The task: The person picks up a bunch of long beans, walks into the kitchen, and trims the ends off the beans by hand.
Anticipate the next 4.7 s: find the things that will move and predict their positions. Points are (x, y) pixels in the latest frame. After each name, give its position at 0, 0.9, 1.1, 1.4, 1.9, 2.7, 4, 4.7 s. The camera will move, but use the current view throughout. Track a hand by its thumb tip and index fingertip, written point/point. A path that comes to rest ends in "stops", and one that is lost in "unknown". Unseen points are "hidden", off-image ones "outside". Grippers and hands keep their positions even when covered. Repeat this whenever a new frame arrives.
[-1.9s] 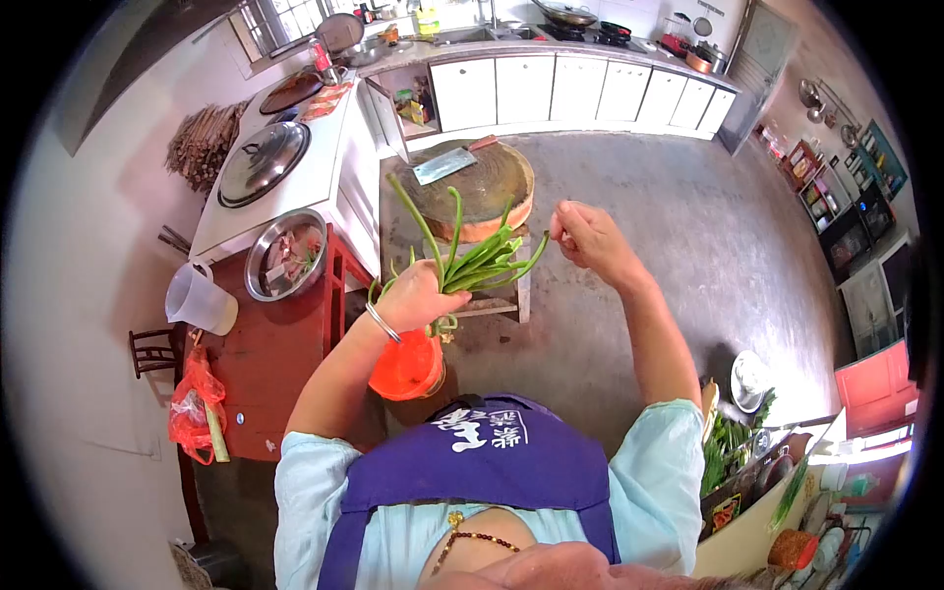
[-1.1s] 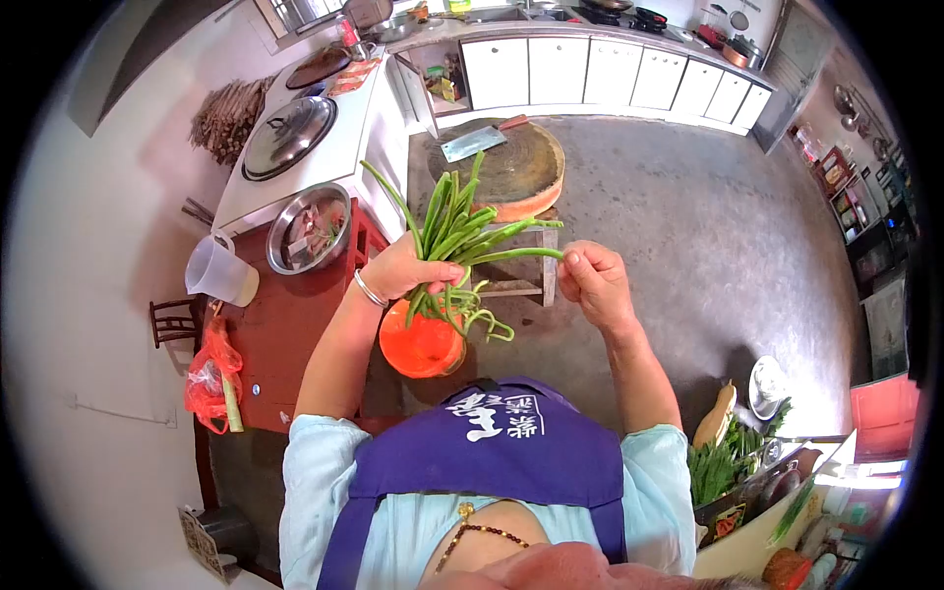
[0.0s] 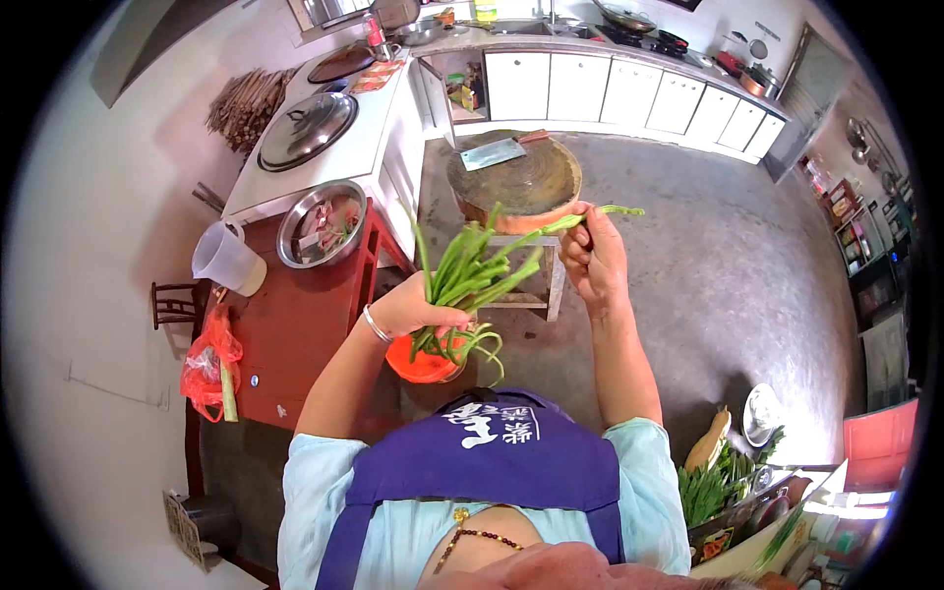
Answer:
bunch of green long beans: (451, 291) (445, 258) (429, 255) (398, 257) (423, 271) (406, 276) (383, 304) (356, 169)
left hand: (466, 322)/(471, 308) (471, 259)/(467, 246) (455, 249)/(448, 235) (411, 237)/(416, 239) (449, 264)/(451, 266) (430, 271)/(433, 267) (407, 311)/(413, 275) (344, 117)/(344, 124)
right hand: (597, 206)/(580, 212) (525, 234)/(510, 234) (517, 256)/(503, 257) (529, 260)/(514, 262) (510, 252)/(496, 253) (488, 254)/(474, 255) (408, 278)/(408, 282) (465, 258)/(454, 265)

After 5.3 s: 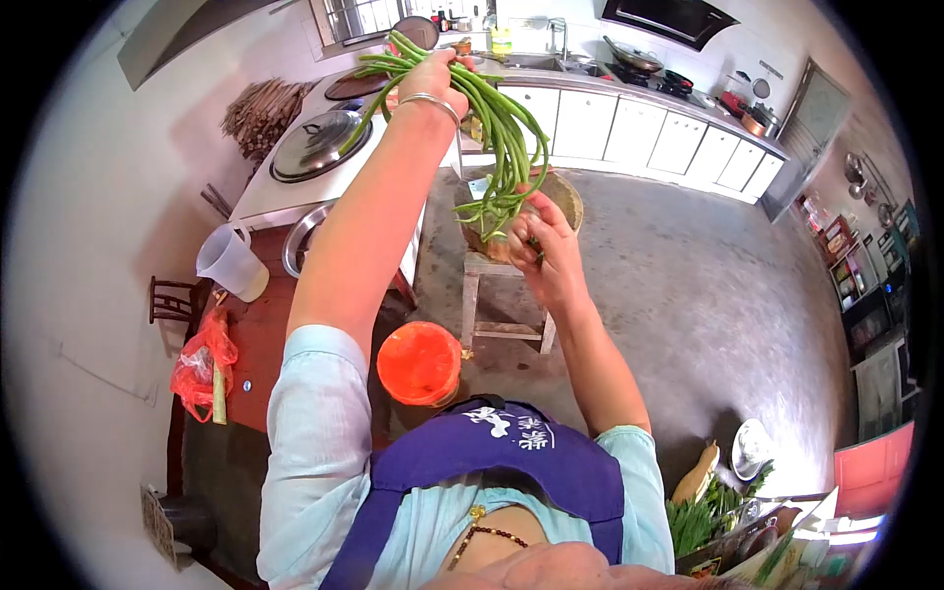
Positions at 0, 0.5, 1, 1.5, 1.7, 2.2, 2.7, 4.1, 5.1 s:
bunch of green long beans: (484, 103) (468, 102) (454, 91) (454, 84) (472, 79) (440, 85) (388, 105) (344, 132) (348, 131)
left hand: (450, 52)/(447, 57) (431, 52)/(425, 59) (398, 38)/(394, 43) (384, 25)/(381, 29) (409, 14)/(405, 19) (384, 30)/(382, 35) (338, 56)/(335, 63) (290, 86)/(291, 90) (303, 75)/(306, 79)
right hand: (526, 215)/(516, 197) (534, 211)/(522, 206) (501, 221)/(489, 211) (482, 216)/(471, 208) (482, 210)/(472, 207) (432, 240)/(423, 243) (395, 260)/(382, 266) (391, 274)/(380, 268) (400, 259)/(396, 258)

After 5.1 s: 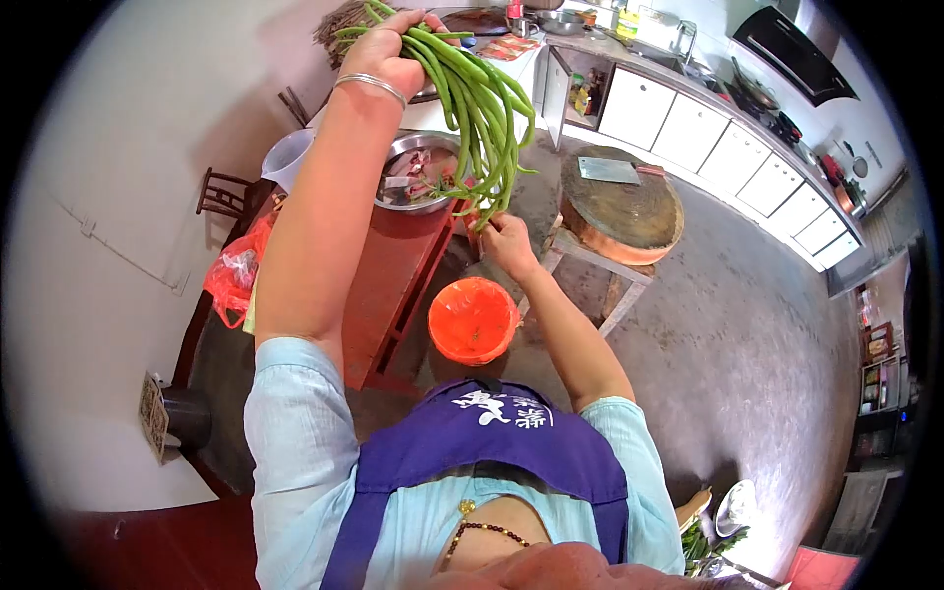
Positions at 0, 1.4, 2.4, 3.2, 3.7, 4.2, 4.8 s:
bunch of green long beans: (462, 86) (684, 159) (723, 169) (753, 203) (765, 227) stops
left hand: (421, 13)/(424, 19) (733, 81)/(731, 93) (766, 98)/(776, 119) (786, 158)/(784, 158) (787, 179)/(791, 180) (787, 187)/(792, 189) (778, 185)/(785, 184)
right hand: (481, 228)/(477, 224) (678, 261)/(665, 261) (684, 274)/(678, 270) (662, 302)/(653, 294) (687, 315)/(679, 317) (723, 310)/(707, 299) (693, 307)/(687, 294)

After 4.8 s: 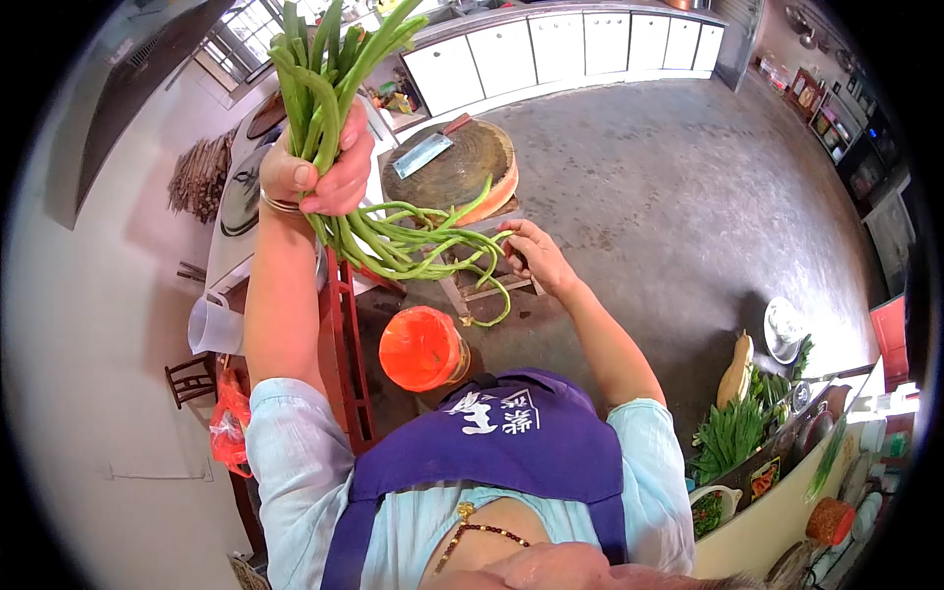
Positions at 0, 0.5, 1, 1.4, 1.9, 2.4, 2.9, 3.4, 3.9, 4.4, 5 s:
bunch of green long beans: (339, 221) (337, 234) (339, 251) (369, 249) (372, 254) (346, 257) (334, 261) (334, 261) (340, 257) (340, 267) (302, 241)
left hand: (300, 179)/(347, 138) (289, 221)/(333, 169) (289, 276)/(332, 228) (301, 282)/(340, 248) (321, 282)/(364, 260) (301, 299)/(334, 262) (291, 289)/(325, 246) (308, 280)/(337, 233) (315, 280)/(350, 235) (304, 250)/(334, 211) (250, 189)/(279, 155)
right hand: (513, 242)/(501, 235) (504, 313)/(488, 306) (510, 313)/(495, 314) (500, 266)/(492, 267) (451, 295)/(439, 289) (449, 298)/(448, 298) (461, 290)/(453, 297) (447, 286)/(445, 291) (413, 279)/(423, 283) (452, 216)/(453, 244) (535, 196)/(529, 207)

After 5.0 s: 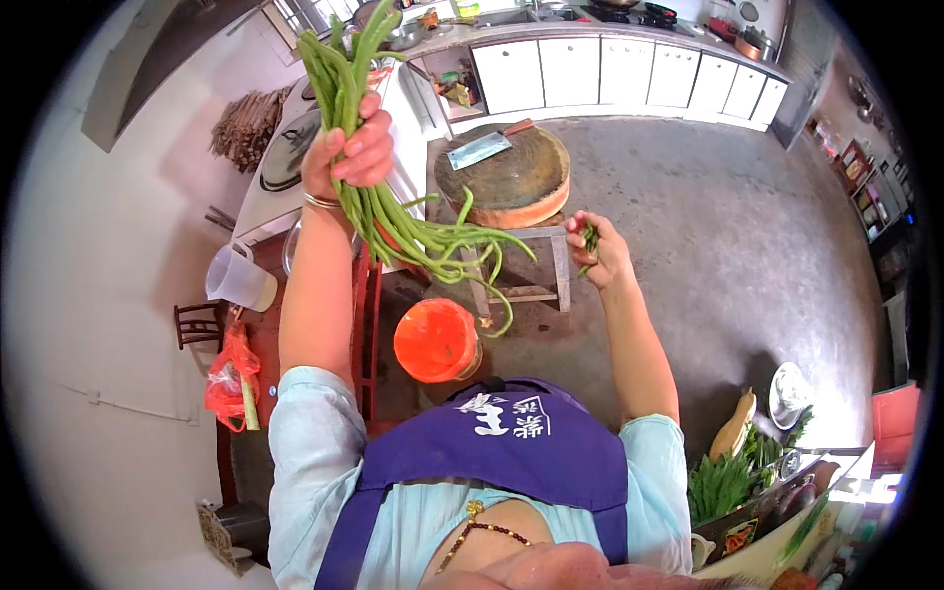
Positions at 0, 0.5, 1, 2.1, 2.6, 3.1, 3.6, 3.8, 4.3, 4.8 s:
bunch of green long beans: (369, 199) (358, 177) (336, 178) (338, 169) (355, 150) (309, 145) (266, 212) (286, 199) (289, 195) (273, 197)
left hand: (328, 136)/(363, 112) (319, 103)/(346, 80) (287, 96)/(308, 85) (280, 67)/(283, 79) (296, 53)/(305, 62) (257, 71)/(263, 77) (197, 122)/(208, 129) (219, 114)/(227, 120) (229, 120)/(231, 129) (220, 121)/(236, 116)
right hand: (588, 210)/(580, 219) (498, 240)/(495, 254) (537, 240)/(536, 252) (464, 250)/(463, 250) (475, 250)/(466, 261) (440, 246)/(426, 248) (425, 246)/(415, 244) (409, 284)/(398, 285) (418, 285)/(417, 301) (432, 303)/(420, 306)

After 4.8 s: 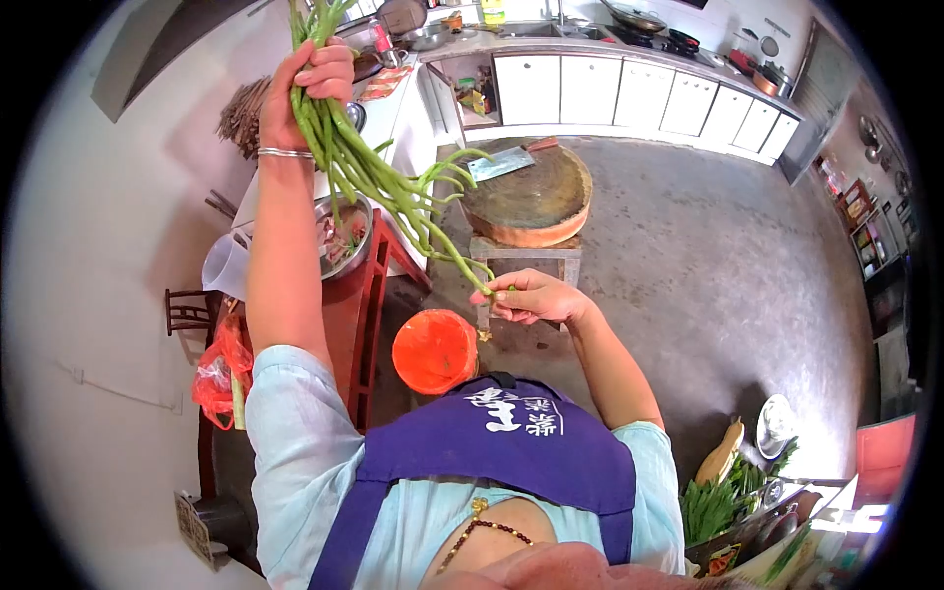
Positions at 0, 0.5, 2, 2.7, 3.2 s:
bunch of green long beans: (347, 150) (376, 198) (273, 258) (281, 342) (329, 289)
left hand: (304, 48)/(323, 48) (285, 143)/(341, 90) (219, 212)/(237, 189) (269, 327)/(273, 317) (345, 290)/(346, 289)
right hand: (496, 298)/(479, 300) (556, 211)/(539, 221) (462, 318)/(465, 318) (445, 295)/(446, 300) (423, 294)/(422, 304)

